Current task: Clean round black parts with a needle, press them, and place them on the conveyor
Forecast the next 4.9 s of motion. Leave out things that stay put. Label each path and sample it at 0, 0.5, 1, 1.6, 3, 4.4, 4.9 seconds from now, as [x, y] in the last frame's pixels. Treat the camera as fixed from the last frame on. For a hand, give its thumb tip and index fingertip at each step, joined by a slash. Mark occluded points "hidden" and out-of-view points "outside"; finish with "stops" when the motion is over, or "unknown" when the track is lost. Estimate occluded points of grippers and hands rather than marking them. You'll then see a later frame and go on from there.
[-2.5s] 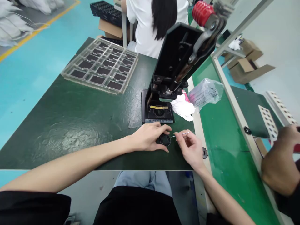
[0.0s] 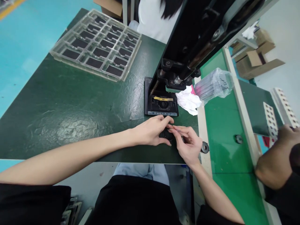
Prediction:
round black plastic part: [167, 134] [168, 134] [168, 133] [168, 133] [168, 133] [163, 104] [163, 104]
thin needle tool: [177, 129] [176, 129] [177, 127] [178, 129] [186, 124] hidden hidden
left hand: [169, 146]/[172, 124] [168, 144]/[172, 124] [169, 146]/[171, 123] [169, 146]/[171, 124] [170, 146]/[171, 121] [163, 111]/[156, 94] [163, 112]/[150, 91]
right hand: [173, 132]/[174, 132] [172, 132]/[171, 132] [173, 128]/[175, 132] [175, 129]/[175, 132] [183, 121]/[181, 128] unknown

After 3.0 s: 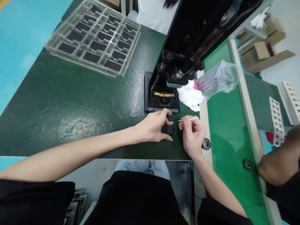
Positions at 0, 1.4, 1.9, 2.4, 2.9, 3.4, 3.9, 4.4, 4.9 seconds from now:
round black plastic part: [169, 129] [164, 99] [164, 99] [164, 99] [167, 95] [192, 97] [274, 126] [269, 123] hidden
round black plastic part: [206, 144] [206, 144] [206, 144] [206, 144] [206, 144] [206, 144] [206, 144] [207, 142] [166, 126]
press lever with red grip: hidden hidden [225, 61] [234, 28] outside outside stops
left hand: [171, 143]/[172, 117] [164, 107]/[156, 89] [164, 108]/[150, 86] [164, 107]/[151, 87] [167, 140]/[164, 141] [167, 135]/[164, 135] [168, 133]/[163, 135] [167, 136]/[163, 136] [172, 132]/[176, 121]

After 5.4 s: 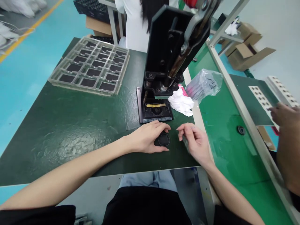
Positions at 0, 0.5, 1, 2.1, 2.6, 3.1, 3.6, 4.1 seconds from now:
round black plastic part: [163, 139] [163, 139] [164, 140] [165, 139] [166, 139] [165, 139] [164, 139] [153, 112]
thin needle tool: hidden [175, 135] [173, 136] [176, 136] [176, 137] [176, 136] [192, 128] [185, 129]
left hand: [168, 152]/[170, 131] [166, 150]/[167, 134] [166, 149]/[166, 134] [170, 150]/[167, 133] [169, 150]/[167, 133] [169, 149]/[167, 133] [168, 148]/[166, 134] [160, 112]/[149, 107]
right hand: [185, 126]/[177, 130] [173, 137]/[170, 139] [172, 138]/[170, 143] [179, 133]/[179, 141] [174, 138]/[175, 143] [175, 138]/[174, 142] [189, 127]/[184, 134] [184, 126]/[183, 135]

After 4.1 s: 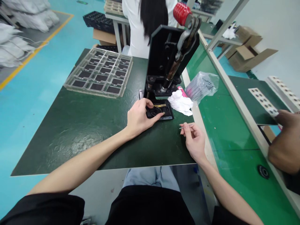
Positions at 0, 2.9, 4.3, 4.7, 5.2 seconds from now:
round black plastic part: [154, 112] [158, 108] [158, 108] [155, 106] [184, 106]
thin needle tool: [185, 128] outside hidden hidden hidden
press lever with red grip: [182, 14] [201, 33] [180, 12] stops
left hand: [161, 112]/[150, 107] [158, 114]/[145, 108] [157, 115]/[147, 110] [153, 113]/[146, 110] [157, 112]/[145, 108]

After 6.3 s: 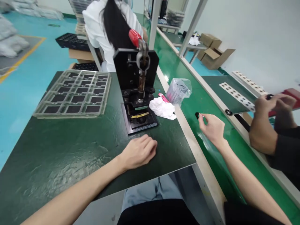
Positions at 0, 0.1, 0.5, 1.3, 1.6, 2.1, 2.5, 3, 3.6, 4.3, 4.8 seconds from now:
round black plastic part: [198, 116] [187, 122] [156, 143] [157, 150] [156, 149] [159, 148] stops
thin needle tool: hidden hidden hidden [146, 115] [168, 130] [168, 140] [167, 140] [169, 141] [165, 141] [167, 138] [166, 141]
left hand: [154, 145]/[154, 148] [158, 146]/[156, 145] [160, 147]/[155, 138] [164, 156]/[161, 143] [163, 155]/[160, 142] [162, 156]/[159, 140] [163, 157]/[159, 141] stops
right hand: [199, 116]/[197, 118] [191, 121]/[189, 124] [169, 135]/[164, 132] [149, 112]/[146, 117] [163, 131]/[159, 130] [161, 141]/[166, 147] [161, 140]/[166, 148] [165, 141]/[172, 149] [163, 142]/[171, 151] [168, 137]/[165, 132] [164, 140]/[163, 142]

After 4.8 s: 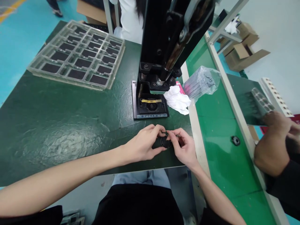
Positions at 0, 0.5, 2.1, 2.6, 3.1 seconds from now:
round black plastic part: [164, 141] [163, 141] [151, 106] stops
press lever with red grip: hidden hidden outside [190, 71] outside
left hand: [164, 149]/[164, 135] [162, 148]/[164, 136] [151, 111]/[145, 99] [153, 116]/[134, 99] [151, 114]/[134, 99]
right hand: [170, 134]/[167, 135] [169, 137]/[168, 141] outside [178, 79]/[186, 70] outside/[200, 44]

